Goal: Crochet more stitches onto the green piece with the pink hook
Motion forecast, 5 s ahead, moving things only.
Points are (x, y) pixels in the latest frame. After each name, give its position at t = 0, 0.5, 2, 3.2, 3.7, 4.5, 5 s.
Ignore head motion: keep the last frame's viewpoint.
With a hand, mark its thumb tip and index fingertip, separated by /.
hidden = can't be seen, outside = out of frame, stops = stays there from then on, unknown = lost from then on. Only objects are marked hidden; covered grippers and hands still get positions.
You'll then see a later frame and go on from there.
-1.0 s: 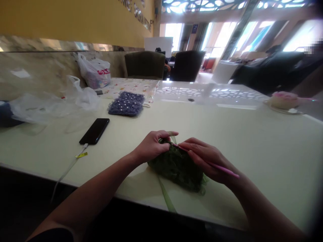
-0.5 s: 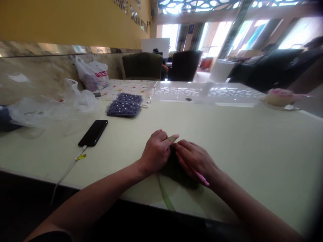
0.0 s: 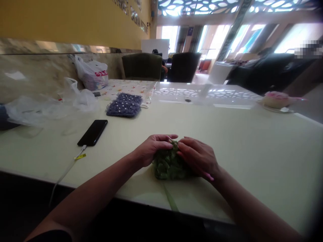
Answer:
green crocheted piece: (173, 163) (176, 161) (168, 166) (177, 173) stops
pink crochet hook: (194, 162) (203, 148) (200, 164) (196, 158) (198, 159) (197, 157) (203, 161)
left hand: (174, 147)/(178, 139) (171, 145)/(177, 137) (167, 146)/(177, 132) (181, 151)/(188, 142) (170, 133)/(173, 134) (184, 156)/(184, 150) (172, 153)/(179, 140)
right hand: (179, 152)/(177, 149) (188, 145)/(184, 149) (185, 155)/(182, 156) (183, 148)/(178, 143) (184, 149)/(180, 146) (182, 151)/(177, 147) (187, 156)/(173, 151)

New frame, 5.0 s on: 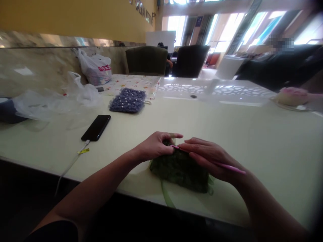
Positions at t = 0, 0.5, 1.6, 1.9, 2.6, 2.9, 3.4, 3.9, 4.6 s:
green crocheted piece: (179, 169) (179, 169) (178, 170) (173, 165) (176, 167) (176, 165) (183, 173) (181, 168) (176, 167)
pink crochet hook: (209, 160) (204, 163) (197, 165) (185, 172) (196, 165) (206, 160) (202, 159) (202, 154) (210, 159)
left hand: (175, 151)/(184, 137) (171, 146)/(180, 133) (170, 144)/(179, 131) (170, 142)/(175, 129) (178, 149)/(183, 138) (173, 145)/(179, 134) (181, 150)/(186, 143) (183, 146)/(180, 123) (171, 143)/(181, 129)
right hand: (192, 154)/(177, 149) (190, 156)/(180, 156) (183, 152)/(178, 154) (177, 150)/(175, 151) (183, 152)/(180, 149) (188, 151)/(183, 151) (186, 150)/(181, 146) (185, 146)/(182, 144) (194, 150)/(190, 152)

